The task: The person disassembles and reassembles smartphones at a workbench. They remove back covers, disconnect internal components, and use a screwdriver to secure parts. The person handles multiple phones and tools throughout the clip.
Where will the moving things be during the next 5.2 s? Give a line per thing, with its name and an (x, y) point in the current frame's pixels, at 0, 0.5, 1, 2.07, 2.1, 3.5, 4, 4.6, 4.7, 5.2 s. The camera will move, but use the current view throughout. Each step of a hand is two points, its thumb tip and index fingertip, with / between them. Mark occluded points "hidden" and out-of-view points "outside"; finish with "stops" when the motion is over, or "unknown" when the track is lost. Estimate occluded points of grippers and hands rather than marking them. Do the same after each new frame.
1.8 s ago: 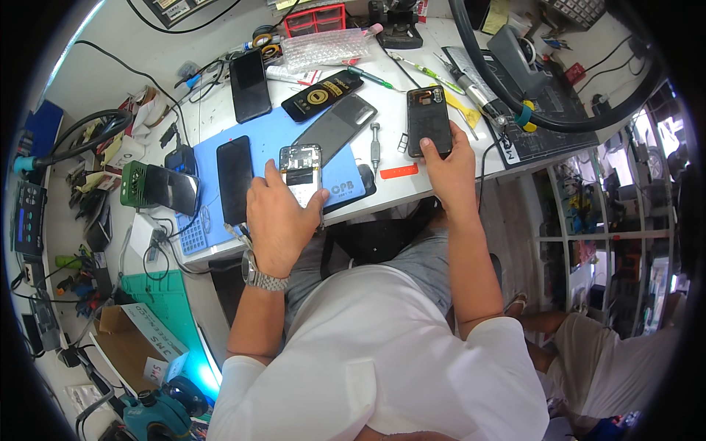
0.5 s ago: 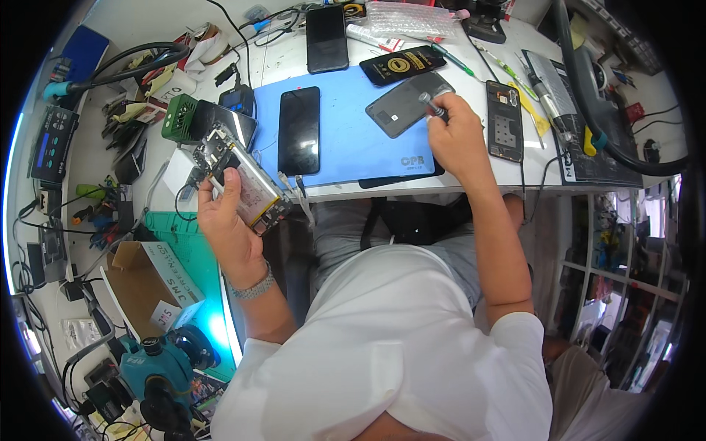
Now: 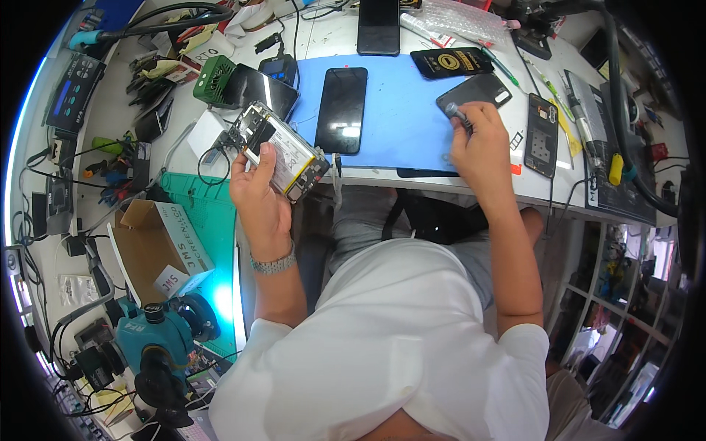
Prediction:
opened smartphone with exposed battery: (278, 152) (261, 164) (279, 164) (316, 148) (317, 147) (296, 155) (308, 153) (308, 152) (312, 152) (321, 152)
gray precision screwdriver: (462, 120) (330, 182) (356, 189) (401, 186) (401, 189) (389, 192) (390, 200) (394, 203) (397, 200) (396, 207)
black phone display panel: (342, 110) (342, 110) (354, 117) stops
gray multi-connector charging cable: (336, 176) (330, 157) (368, 161) (380, 180) (380, 180) (353, 195) (361, 205) (370, 209) stops
left hand: (265, 147)/(259, 139) (248, 159)/(247, 151) (268, 159)/(261, 154) (324, 152)/(305, 135) (326, 153)/(305, 135) (288, 157)/(292, 144) (315, 162)/(292, 141) (325, 165)/(285, 140) (330, 167)/(288, 139) (341, 167)/(298, 136)
right hand: (452, 126)/(454, 113) (329, 170)/(345, 166) (360, 172)/(373, 174) (373, 187)/(375, 180) (372, 188)/(375, 181) (357, 200)/(357, 192) (362, 196)/(358, 202) (370, 196)/(367, 207) stops

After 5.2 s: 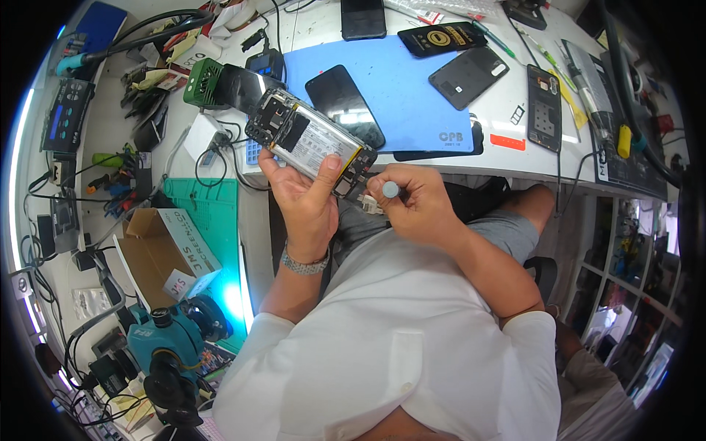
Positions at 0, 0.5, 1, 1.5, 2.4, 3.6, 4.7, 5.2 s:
opened smartphone with exposed battery: (311, 143) (325, 140) (341, 142) (344, 144) (360, 144) (407, 141) stops
gray precision screwdriver: (396, 193) (413, 194) (436, 182) (433, 183) (445, 177) (449, 143) (441, 143) (443, 144)
gray multi-connector charging cable: (368, 202) (388, 212) (378, 220) (378, 224) (373, 229) hidden hidden hidden
left hand: (333, 157)/(287, 130) (359, 159)/(315, 118) (359, 156)/(344, 128) (365, 159)/(346, 129) (380, 170)/(355, 130) (421, 194)/(352, 132) stops
right hand: (369, 186)/(366, 192) (384, 196)/(385, 207) (409, 183)/(406, 184) (408, 185)/(404, 181) (413, 175)/(409, 167) (433, 152)/(430, 147) (424, 152)/(419, 149) (425, 150)/(420, 151)

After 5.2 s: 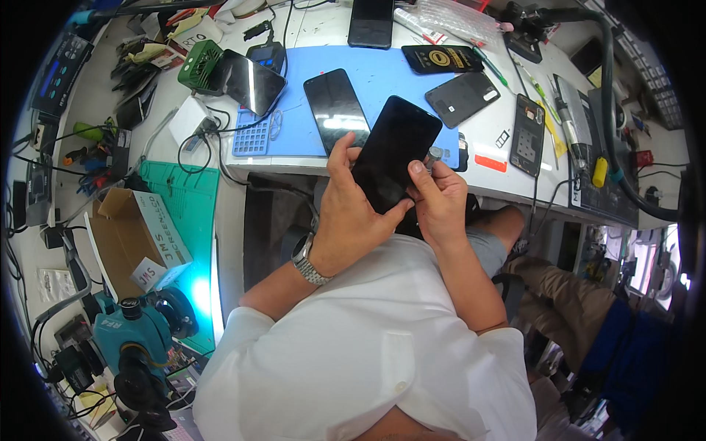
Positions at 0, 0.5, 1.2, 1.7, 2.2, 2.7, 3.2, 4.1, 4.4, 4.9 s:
opened smartphone with exposed battery: (395, 153) (420, 134) (397, 148) (362, 161) (372, 166) (362, 168) (360, 169) (308, 198) (253, 189) (207, 231)
gray precision screwdriver: (432, 158) (464, 145) (446, 149) (411, 154) (426, 163) (412, 165) (410, 168) (350, 186) (361, 190) (330, 153)
gray multi-connector charging cable: hidden (352, 182) (352, 213) (314, 244) (276, 240) hidden hidden hidden hidden hidden
white charging cable: hidden hidden (230, 381) (230, 381) (230, 381) (231, 338) (236, 285) (226, 358) (275, 318) (246, 289)
left hand: (405, 204)/(348, 133) (389, 206)/(355, 163) (366, 210)/(355, 202) (325, 228)/(317, 226) (283, 248)/(274, 236) (299, 348)/(269, 328) (248, 295)/(253, 284) (332, 249)/(281, 200) (309, 230)/(267, 190) (248, 289)/(243, 205)
right hand: (415, 162)/(409, 162) (444, 142)/(441, 146) (425, 149)/(422, 145) (389, 158)/(387, 159) (398, 168)/(397, 164) (390, 171)/(392, 168) (388, 173)/(389, 171) (329, 201)/(324, 201) (321, 205)/(317, 199) (302, 154)/(294, 137)

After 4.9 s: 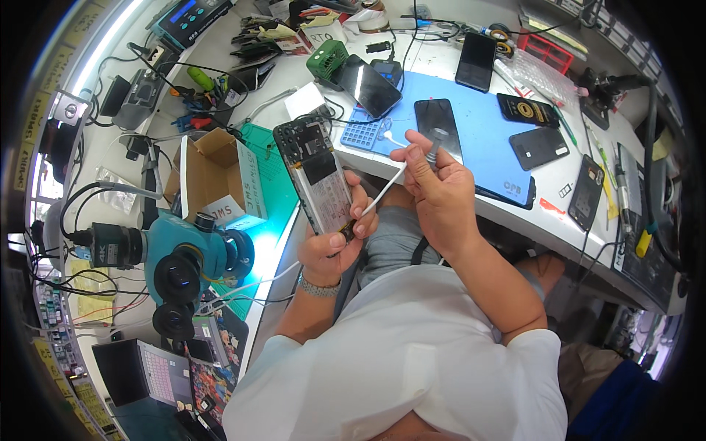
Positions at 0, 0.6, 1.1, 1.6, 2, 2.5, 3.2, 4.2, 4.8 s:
opened smartphone with exposed battery: (317, 180) (296, 189) (307, 191) (308, 188) (309, 186) (310, 188) (303, 191) (392, 183) (392, 183)
gray precision screwdriver: (432, 157) (418, 231) (410, 248) (402, 266) (405, 265) (407, 270) (406, 263) (433, 207) (433, 206)
white charging cable: (387, 186) (385, 206) (397, 211) (408, 212) (404, 214) (410, 216) (397, 216) (279, 269) (280, 269)
left hand: (334, 239)/(351, 173) (291, 208)/(322, 156) (307, 206)/(329, 157) (342, 214)/(336, 162) (345, 215)/(339, 167) (356, 220)/(343, 170) (361, 222)/(339, 168) (417, 224)/(372, 186) (416, 224)/(373, 187)
right hand: (414, 148)/(405, 137) (403, 228)/(385, 202) (395, 237)/(379, 211) (393, 239)/(384, 213) (394, 245)/(386, 216) (391, 247)/(389, 218) (388, 242)/(385, 216) (412, 201)/(402, 194) (413, 199)/(402, 195)

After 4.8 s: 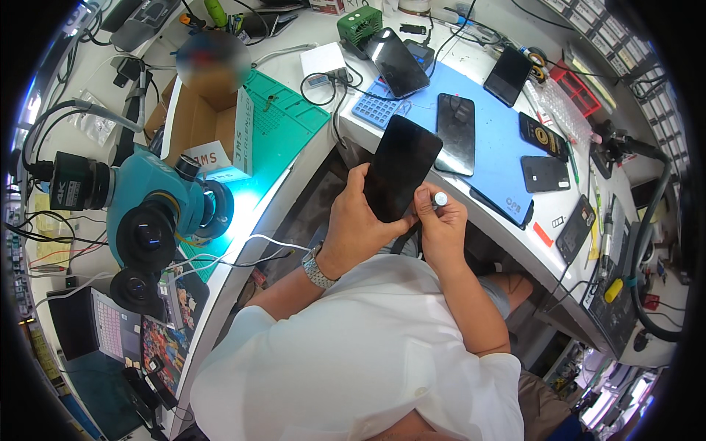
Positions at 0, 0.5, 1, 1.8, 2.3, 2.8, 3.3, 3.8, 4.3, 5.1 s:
opened smartphone with exposed battery: (402, 169) (398, 157) (407, 164) (402, 172) (397, 171) (373, 177) (369, 175) (409, 141) (464, 121) (470, 125)
gray precision screwdriver: (437, 203) (437, 191) (447, 196) (445, 193) (428, 203) (470, 214) (577, 257) (562, 245) (578, 250) (582, 259)
white charging cable: (281, 243) (273, 244) (275, 245) (374, 244) (284, 246) (355, 253) (351, 249) (276, 235) (323, 168) (351, 168)
left hand: (415, 216)/(379, 168) (408, 206)/(372, 159) (421, 217)/(378, 158) (381, 185)/(386, 172) (394, 203)/(374, 158) (371, 194)/(384, 169) (360, 182)/(380, 163) (400, 172)/(400, 139) (463, 149)/(454, 109) (476, 147)/(460, 102)
right hand: (420, 191)/(407, 184) (416, 176)/(412, 190) (427, 179)/(424, 194) (428, 178)/(417, 195) (411, 190)/(408, 184) (476, 220)/(478, 200) (571, 254)/(574, 253) (561, 246)/(562, 249) (571, 247)/(576, 251) (580, 255)/(581, 258)

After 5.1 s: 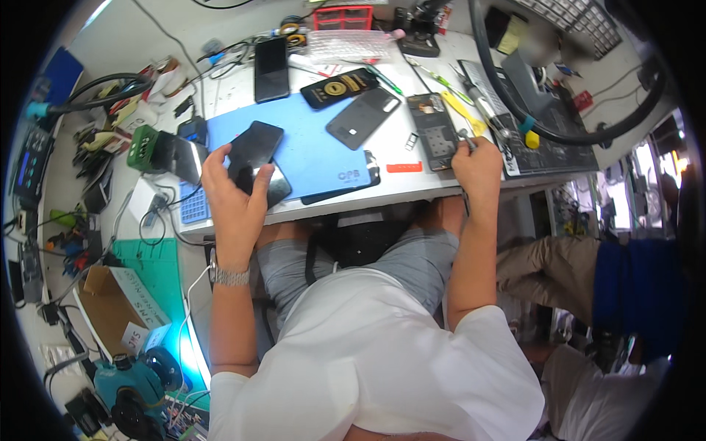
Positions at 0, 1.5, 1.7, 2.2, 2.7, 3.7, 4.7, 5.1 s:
black phone rear housing frame: (434, 131) (324, 226) (327, 228) (347, 240) stops
gray precision screwdriver: (469, 142) (379, 229) (380, 228) (360, 223) (367, 229) (375, 228) (366, 228) (365, 230)
white charging cable: (197, 281) (224, 239) stops
left hand: (270, 169)/(230, 148) (331, 254)/(306, 193) (336, 257)/(310, 196) (362, 273)/(336, 208) (365, 278)/(339, 211) (365, 281)/(341, 215) (361, 275)/(333, 212) (364, 275)/(336, 212)
right hand: (463, 142)/(469, 142) (392, 229)/(380, 223) (391, 228)/(382, 221) (367, 223)/(361, 214) (370, 224)/(362, 215) (381, 222)/(366, 217) (370, 225)/(361, 216) (363, 223)/(359, 212)

